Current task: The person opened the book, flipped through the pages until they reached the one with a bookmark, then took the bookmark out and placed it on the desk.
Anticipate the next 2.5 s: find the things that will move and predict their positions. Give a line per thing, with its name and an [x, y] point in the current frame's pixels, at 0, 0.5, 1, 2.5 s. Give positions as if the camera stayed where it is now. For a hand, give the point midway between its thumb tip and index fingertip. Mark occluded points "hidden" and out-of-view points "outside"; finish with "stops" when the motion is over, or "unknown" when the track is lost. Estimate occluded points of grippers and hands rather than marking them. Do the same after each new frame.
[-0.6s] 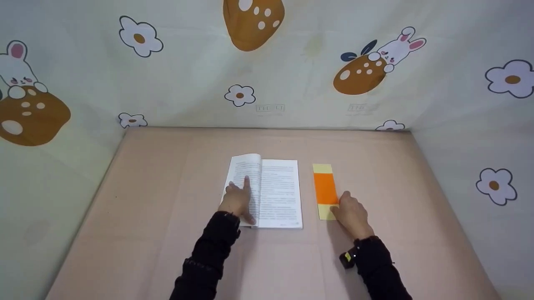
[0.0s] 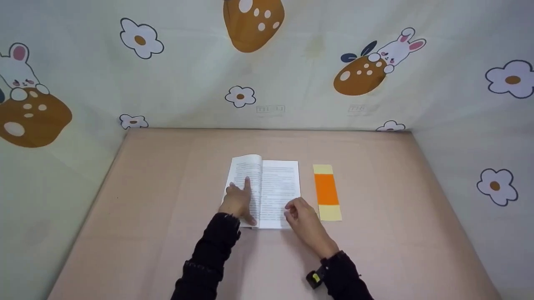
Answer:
paperback book: [263, 193] [263, 193] [264, 189] [275, 194]
left hand: [247, 202] [247, 208] [231, 188] [282, 215]

